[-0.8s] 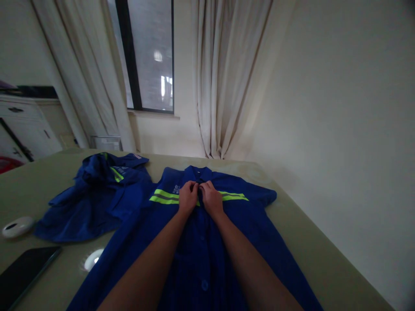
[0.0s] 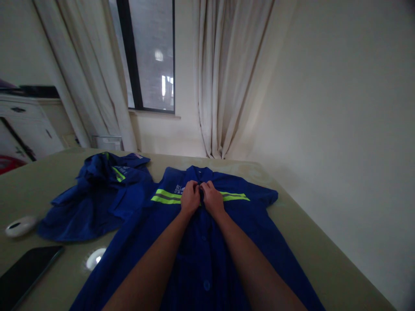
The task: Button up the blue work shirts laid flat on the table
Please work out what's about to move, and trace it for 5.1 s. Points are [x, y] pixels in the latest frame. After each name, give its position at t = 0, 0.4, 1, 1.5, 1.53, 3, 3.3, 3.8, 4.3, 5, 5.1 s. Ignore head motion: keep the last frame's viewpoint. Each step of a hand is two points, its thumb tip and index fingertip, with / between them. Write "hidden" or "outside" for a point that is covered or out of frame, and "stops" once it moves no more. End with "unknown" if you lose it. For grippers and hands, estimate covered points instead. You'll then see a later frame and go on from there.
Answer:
right hand: [202, 188]/[200, 188] [203, 187]/[202, 187] [203, 187]/[202, 189] [201, 188]/[200, 189] [201, 188]/[200, 189] [200, 189]/[200, 190] [200, 189]/[200, 190] [202, 187]/[203, 189] [203, 188]/[202, 187] [207, 186]/[207, 187] [213, 184]/[211, 182]

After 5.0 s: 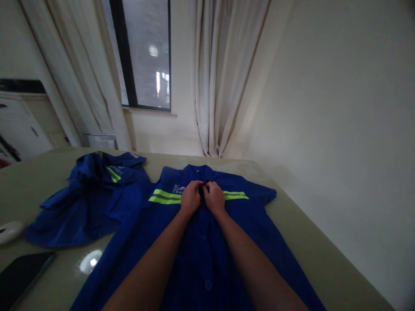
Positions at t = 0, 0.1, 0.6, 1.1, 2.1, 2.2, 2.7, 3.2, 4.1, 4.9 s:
blue work shirt with reflective stripes: [204, 236] [204, 237] [202, 228] [203, 228] [210, 234] [208, 231] [198, 222] [198, 213] [200, 213] [178, 229]
left hand: [197, 187]/[203, 183] [198, 188]/[201, 183] [201, 188]/[203, 179] [201, 212]/[204, 200] unknown
right hand: [206, 186]/[205, 186] [212, 184]/[210, 181] [207, 177]/[207, 173] [212, 172]/[210, 177] [273, 297]/[266, 263] [268, 289]/[262, 257] [242, 245]/[239, 223] [238, 223]/[238, 210] [244, 236]/[240, 224] [261, 217]/[260, 208]

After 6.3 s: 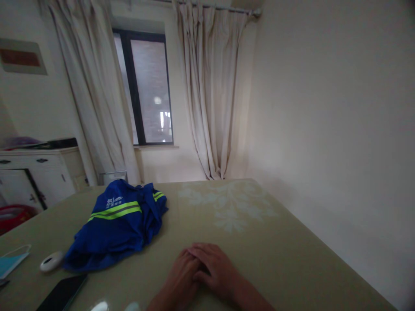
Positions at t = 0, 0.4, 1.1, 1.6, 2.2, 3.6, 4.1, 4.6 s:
blue work shirt with reflective stripes: [117, 228] [117, 228] [115, 227] [138, 230] [205, 291] outside [359, 263] [215, 221]
left hand: [199, 274]/[210, 261] [208, 270]/[216, 266] [144, 236]/[144, 228] [167, 236]/[171, 240] [183, 262]/[187, 250] [163, 287]/[173, 272] [114, 73]/[115, 65] [174, 146]/[173, 148]
right hand: [192, 279]/[187, 250] [208, 265]/[194, 251] [208, 249]/[205, 252] [218, 233]/[214, 231] [223, 248]/[222, 232] [240, 244]/[240, 242] unknown

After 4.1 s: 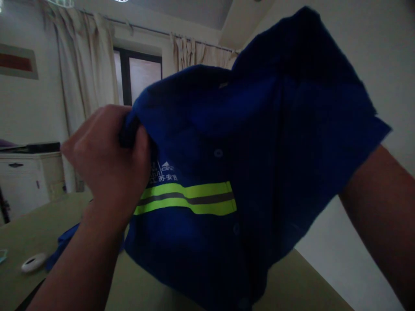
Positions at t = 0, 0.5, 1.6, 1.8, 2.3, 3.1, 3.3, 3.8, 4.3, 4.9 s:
blue work shirt with reflective stripes: [243, 203] [194, 214] [179, 216] [181, 213] [188, 240] [189, 242] [188, 242] [196, 226] [199, 226] [198, 236]
left hand: [146, 124]/[143, 116] [165, 153]/[163, 155] [169, 247]/[176, 246] [171, 235]/[175, 237] [147, 306]/[159, 265] outside/[162, 282] [168, 297]/[175, 257] [171, 285]/[180, 252] [161, 247]/[171, 242] [146, 308]/[151, 302]

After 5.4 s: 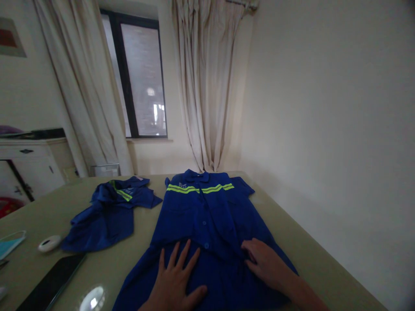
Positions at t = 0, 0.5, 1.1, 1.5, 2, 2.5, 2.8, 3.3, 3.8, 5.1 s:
blue work shirt with reflective stripes: [207, 228] [200, 214] [201, 218] stops
left hand: [205, 289]/[201, 249] [188, 255]/[190, 232] [196, 248]/[196, 239] [198, 234]/[200, 234] [197, 301]/[203, 269] [199, 275]/[202, 272] [195, 251]/[199, 250] [197, 268]/[201, 263] [196, 253]/[201, 256] [197, 254]/[201, 251]
right hand: [251, 262]/[241, 253] [221, 232]/[221, 225] [208, 254]/[203, 245] [214, 259]/[213, 249] [212, 245]/[217, 245] [204, 244]/[200, 241] [204, 244]/[202, 240] [200, 248]/[201, 251] [202, 246]/[200, 251] [199, 245]/[198, 247]

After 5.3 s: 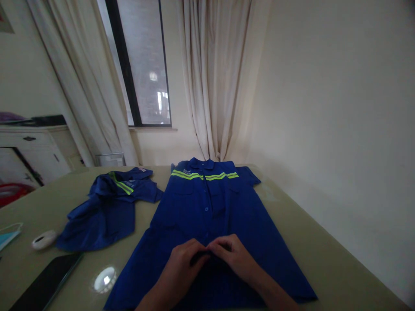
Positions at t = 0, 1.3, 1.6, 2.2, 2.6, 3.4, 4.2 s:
left hand: [206, 255]/[209, 256] [209, 259]/[206, 257] [208, 258]/[206, 258] [206, 260]/[209, 259] [207, 257]/[206, 255] [210, 276]/[210, 269] [205, 257]/[209, 256]
right hand: [209, 246]/[207, 249] [210, 260]/[208, 258] [211, 262]/[210, 260] [210, 267]/[207, 259] [214, 260]/[213, 252] [218, 259]/[215, 258] [220, 248]/[216, 242]

